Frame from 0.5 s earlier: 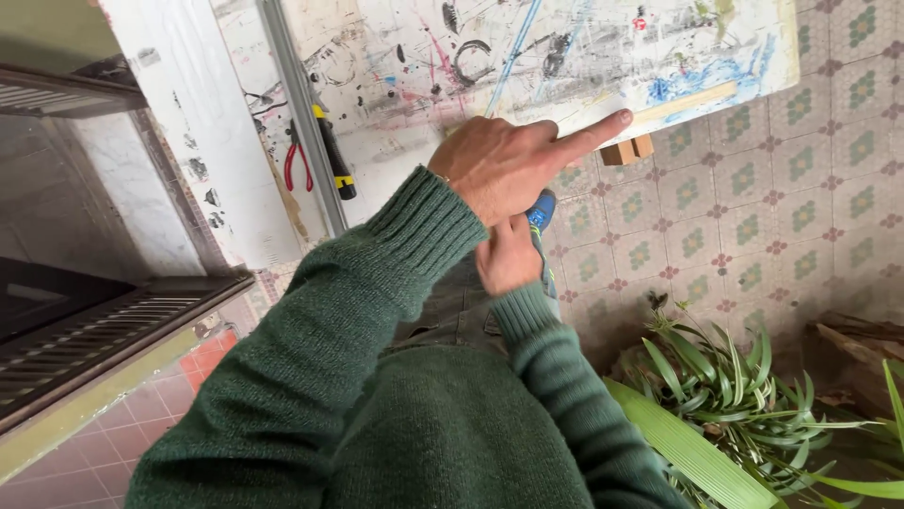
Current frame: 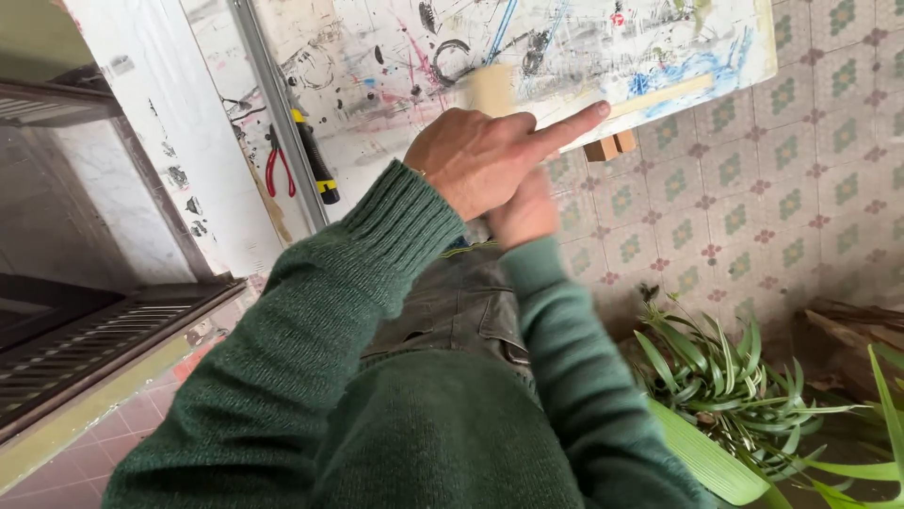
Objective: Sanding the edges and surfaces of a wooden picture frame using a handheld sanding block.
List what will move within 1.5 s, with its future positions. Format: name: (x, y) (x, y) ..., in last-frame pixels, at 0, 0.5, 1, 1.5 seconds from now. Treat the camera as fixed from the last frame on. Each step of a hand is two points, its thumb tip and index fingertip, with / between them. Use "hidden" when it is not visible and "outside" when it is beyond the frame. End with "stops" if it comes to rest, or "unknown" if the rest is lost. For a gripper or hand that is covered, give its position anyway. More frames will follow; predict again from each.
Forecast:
wooden picture frame: (619, 109) (600, 119) (572, 124) (523, 94)
wooden sanding block: (493, 110) (473, 142) (503, 214) (534, 177)
left hand: (521, 148)/(599, 104) (520, 163)/(580, 121) (492, 159)/(554, 123) (476, 80)/(520, 29)
right hand: (495, 184)/(511, 165) (486, 213)/(498, 187) (495, 234)/(504, 198) (554, 227)/(561, 192)

